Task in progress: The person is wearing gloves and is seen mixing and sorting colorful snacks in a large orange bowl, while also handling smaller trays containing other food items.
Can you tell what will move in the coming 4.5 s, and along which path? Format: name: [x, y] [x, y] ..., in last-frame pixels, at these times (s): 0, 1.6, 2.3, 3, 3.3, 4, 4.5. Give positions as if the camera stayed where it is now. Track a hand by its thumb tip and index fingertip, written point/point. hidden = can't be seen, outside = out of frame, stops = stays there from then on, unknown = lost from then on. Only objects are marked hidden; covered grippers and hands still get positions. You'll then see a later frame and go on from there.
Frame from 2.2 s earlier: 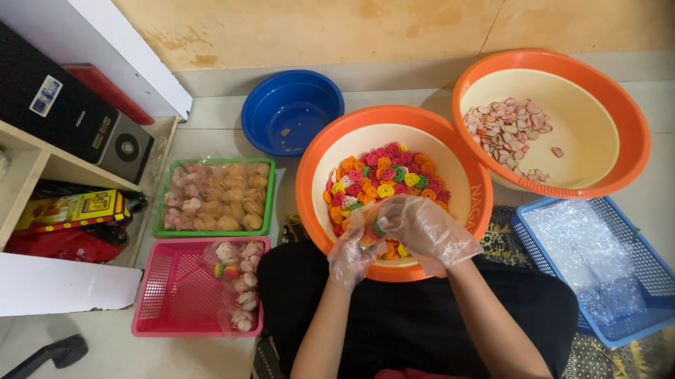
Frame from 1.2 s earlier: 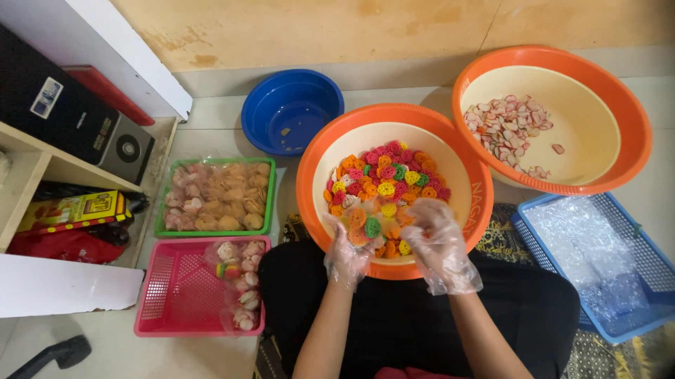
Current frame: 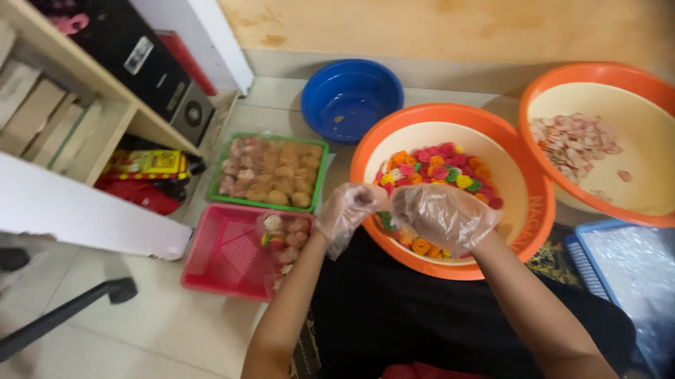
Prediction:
clear bag of colorful crackers: [386, 216] [269, 251] stops
clear plastic snack bag: hidden hidden hidden hidden hidden [613, 284] [656, 273]
left hand: [376, 190]/[375, 191] [270, 287]/[265, 266] [242, 231]/[232, 241] [616, 258]/[606, 266] [614, 292]/[616, 289] [603, 289]/[593, 289] [613, 270]/[612, 250]
right hand: [424, 237]/[422, 237] [272, 249]/[277, 240] [370, 197]/[378, 201] [628, 261]/[626, 265] [628, 288]/[637, 283] [610, 304]/[612, 308] outside

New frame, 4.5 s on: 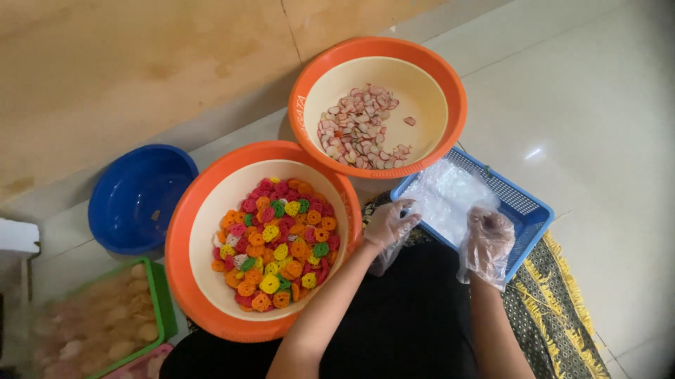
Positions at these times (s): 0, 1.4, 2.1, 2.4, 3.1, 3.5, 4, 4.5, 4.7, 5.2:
clear plastic snack bag: [447, 204] [224, 286] [237, 291] [235, 286] [226, 286] [235, 291] [241, 289] [237, 297] [234, 300] [232, 300]
left hand: [422, 220]/[417, 201] [229, 280]/[246, 272] [223, 279]/[222, 273] [201, 293]/[206, 273] [208, 279]/[219, 258] [217, 278]/[235, 266] [225, 277]/[232, 269] [186, 297]/[196, 280] [185, 299]/[200, 282] [184, 300]/[202, 280]
right hand: [476, 210]/[477, 215] [257, 309]/[237, 299] [237, 294]/[246, 310] [250, 280]/[255, 291] [243, 273]/[215, 305] [247, 290]/[231, 321] [247, 312]/[251, 311] [253, 274]/[260, 277] [264, 294]/[269, 284] [273, 300]/[268, 290]

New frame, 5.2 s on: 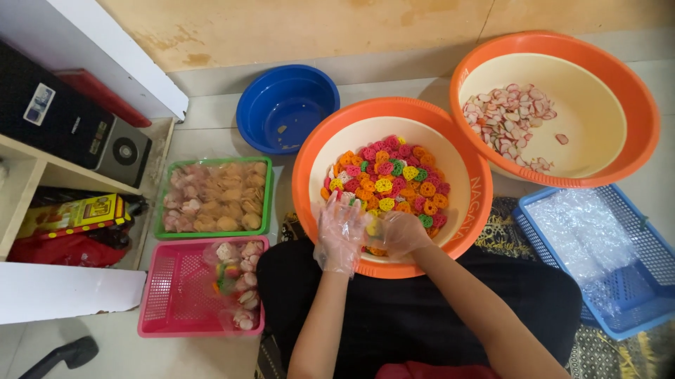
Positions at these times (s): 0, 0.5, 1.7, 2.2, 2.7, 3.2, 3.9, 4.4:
left hand: [320, 205]/[335, 195] [324, 206]/[332, 198] [311, 212]/[332, 204] [306, 209]/[325, 204] [313, 210]/[330, 196] [314, 210]/[331, 195] [314, 209]/[329, 199] [313, 208]/[329, 201]
right hand: [395, 241]/[389, 230] [408, 215]/[399, 216] [382, 224]/[377, 229] [403, 226]/[398, 228] [366, 245]/[374, 238] [380, 250]/[374, 246] [401, 228]/[395, 227] [388, 250]/[370, 233]

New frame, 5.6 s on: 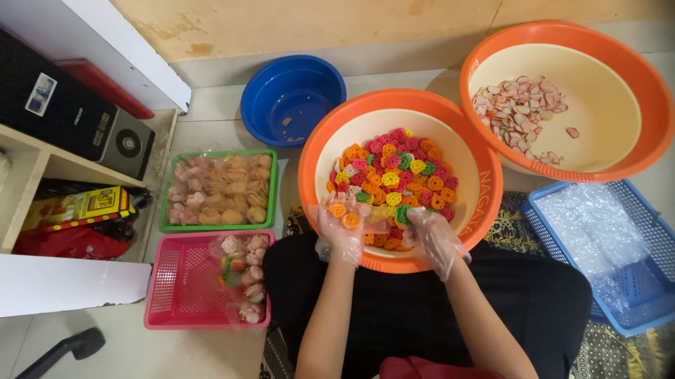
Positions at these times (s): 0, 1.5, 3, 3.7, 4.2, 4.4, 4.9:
clear plastic snack bag: [355, 218] [365, 208] [369, 213] [366, 210] stops
orange flower crackers: [344, 216] [356, 211] [359, 212] [348, 211] stops
green flower crackers: [403, 214] [379, 204] [372, 217] [363, 215] stops
left hand: [318, 205]/[330, 195] [321, 203]/[337, 183] [350, 195]/[369, 188] [328, 201]/[357, 189] [326, 194]/[353, 189] [327, 195]/[354, 188] [330, 199]/[356, 187]
right hand: [407, 230]/[398, 217] [385, 196]/[379, 177] [418, 179]/[411, 189] [409, 181]/[409, 184] [389, 196]/[397, 182] [392, 183]/[397, 181] [423, 184]/[426, 196]

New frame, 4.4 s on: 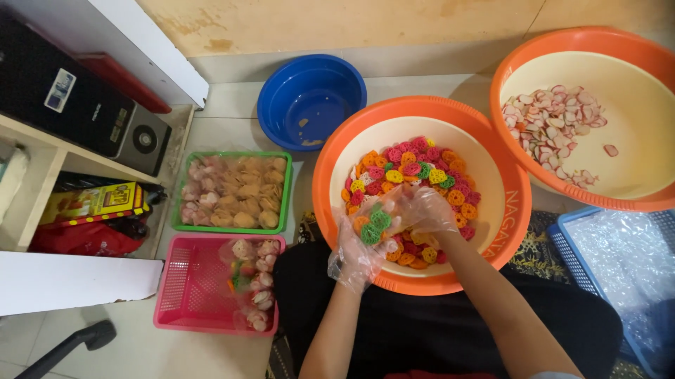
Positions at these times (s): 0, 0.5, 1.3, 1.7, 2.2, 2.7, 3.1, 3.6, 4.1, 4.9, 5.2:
clear plastic snack bag: [379, 221] [382, 223] [394, 232] [393, 233] [386, 232] [387, 234] [388, 231] [385, 235] [383, 239] [386, 232] [387, 233]
orange flower crackers: [361, 223] [362, 225] [373, 229] [373, 227] [368, 227] [370, 228] [370, 226] [372, 230] hidden hidden hidden
green flower crackers: [376, 226] [377, 229] [388, 237] [387, 235] [379, 236] [381, 239] [382, 236] [383, 243] stops
pink flower crackers: hidden hidden [441, 227] [421, 217] [398, 224] [393, 223] [391, 218] [387, 224] [380, 225] [387, 220] [390, 223]
left hand: [341, 210]/[370, 203] [344, 213]/[372, 202] [356, 214]/[378, 212] [362, 214]/[379, 212] [355, 218]/[378, 215] [355, 216]/[376, 217] [356, 214]/[380, 212] [359, 216]/[380, 211] [357, 216]/[375, 212] [370, 218]/[372, 204] [386, 220]/[391, 218]
right hand: [410, 197]/[415, 195] [444, 204]/[446, 217] [443, 226]/[440, 223] [427, 220]/[423, 219] [411, 229]/[403, 224] [419, 220]/[410, 217] [419, 213]/[423, 205] [393, 220]/[398, 203] [388, 223]/[388, 215] [408, 232]/[402, 228] [418, 238]/[410, 233]

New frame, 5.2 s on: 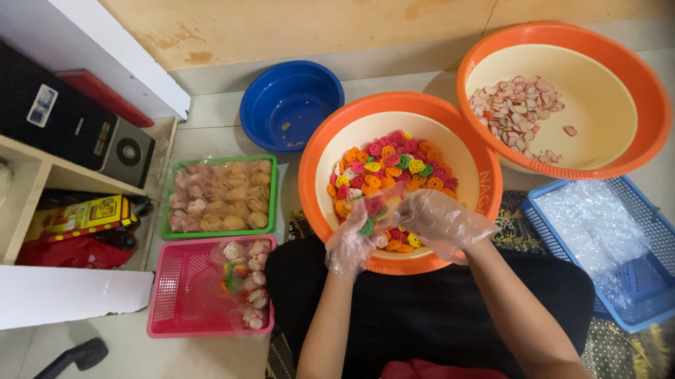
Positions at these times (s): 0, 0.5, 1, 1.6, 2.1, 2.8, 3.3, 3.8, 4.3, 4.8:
pink flower crackers: [372, 206] [360, 208] [353, 208] [355, 208] [360, 211] [358, 211] [360, 215] [362, 214] [359, 210] [358, 207]
yellow flower crackers: hidden hidden hidden hidden [404, 193] [369, 224] [373, 226] [372, 229] [370, 223] [369, 219]
left hand: [368, 203]/[373, 202] [338, 204]/[362, 203] [331, 201]/[354, 195] [329, 198]/[353, 195] [331, 201]/[352, 196] [337, 191]/[364, 196] [336, 195]/[365, 198] [347, 196]/[367, 197] [338, 199]/[367, 202] [340, 201]/[363, 202]
right hand: [400, 218]/[392, 216] [410, 190]/[406, 195] [407, 226]/[405, 226] [413, 207]/[409, 216] [413, 190]/[412, 198] [383, 213]/[383, 216] [384, 214]/[383, 220] [381, 206]/[380, 213] [386, 203]/[381, 201] [392, 188]/[386, 183]

